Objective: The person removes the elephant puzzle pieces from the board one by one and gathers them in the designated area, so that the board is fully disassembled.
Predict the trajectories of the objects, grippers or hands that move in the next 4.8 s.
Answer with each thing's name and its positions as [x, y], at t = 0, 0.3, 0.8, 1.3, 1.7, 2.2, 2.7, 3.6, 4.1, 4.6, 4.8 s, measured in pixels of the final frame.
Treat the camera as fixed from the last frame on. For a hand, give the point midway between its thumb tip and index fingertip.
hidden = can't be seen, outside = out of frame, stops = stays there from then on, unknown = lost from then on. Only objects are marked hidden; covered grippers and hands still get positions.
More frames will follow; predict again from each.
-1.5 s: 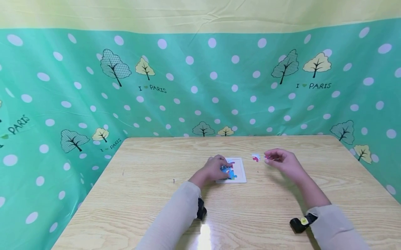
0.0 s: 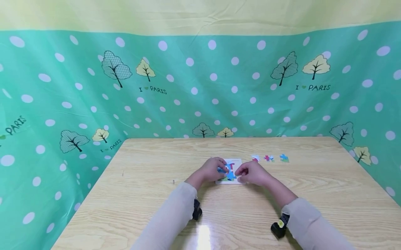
blue and green puzzle piece with elephant legs: [231, 177] [231, 177] [231, 177] [230, 177] [230, 176] [230, 175] [230, 175] [238, 171] [246, 169] [250, 170] [253, 169]
right hand: [235, 179] [235, 180] [235, 179] [235, 179] [234, 179] [235, 178] [233, 178] [241, 172] [249, 173] [253, 170] [254, 170]

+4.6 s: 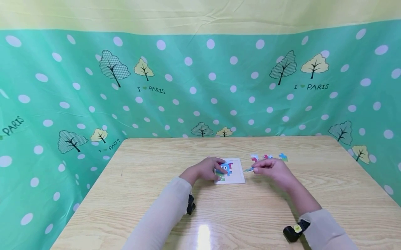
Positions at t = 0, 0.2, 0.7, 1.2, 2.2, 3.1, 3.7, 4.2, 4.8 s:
blue and green puzzle piece with elephant legs: [249, 169] [252, 169] [256, 164] [259, 167] stops
right hand: [252, 170] [253, 170] [258, 165] [261, 168] [258, 170] [257, 165] [249, 164] [243, 163] [233, 169]

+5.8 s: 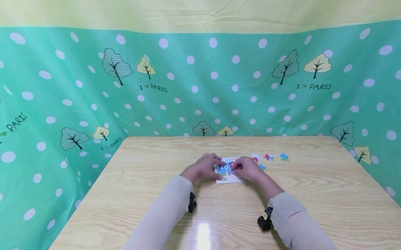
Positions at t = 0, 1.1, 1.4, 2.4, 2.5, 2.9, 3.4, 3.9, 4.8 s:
right hand: [231, 172] [231, 171] [231, 171] [230, 170] [230, 170] [230, 169] [230, 170] [230, 168] [237, 166]

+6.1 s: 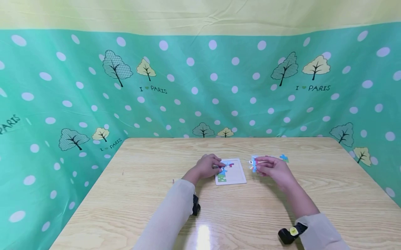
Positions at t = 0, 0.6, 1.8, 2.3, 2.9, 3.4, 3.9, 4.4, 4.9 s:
blue puzzle piece with elephant eye: [253, 165] [262, 164] [272, 166] stops
right hand: [255, 164] [265, 164] [276, 169] [275, 169] [272, 163] [262, 160] [248, 159] [236, 158] [231, 164]

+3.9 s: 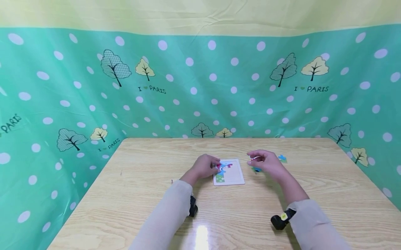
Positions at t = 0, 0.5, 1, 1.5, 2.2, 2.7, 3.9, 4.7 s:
white, blue and red puzzle piece: [227, 165] [227, 165] [227, 165] [227, 164] [226, 164] [226, 164] [234, 166] [244, 168]
right hand: [247, 159] [235, 158] [230, 164] [229, 167] [229, 166] [228, 165] [236, 168] [245, 171]

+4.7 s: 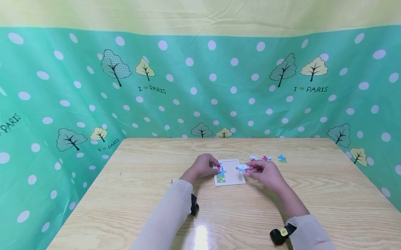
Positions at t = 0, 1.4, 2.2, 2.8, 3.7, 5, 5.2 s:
white, blue and red puzzle piece: [244, 168] [279, 165] [288, 168] [285, 168] [284, 169] hidden hidden
right hand: [245, 171] [281, 167] [291, 170] [289, 170] [289, 167] [260, 167] [254, 167]

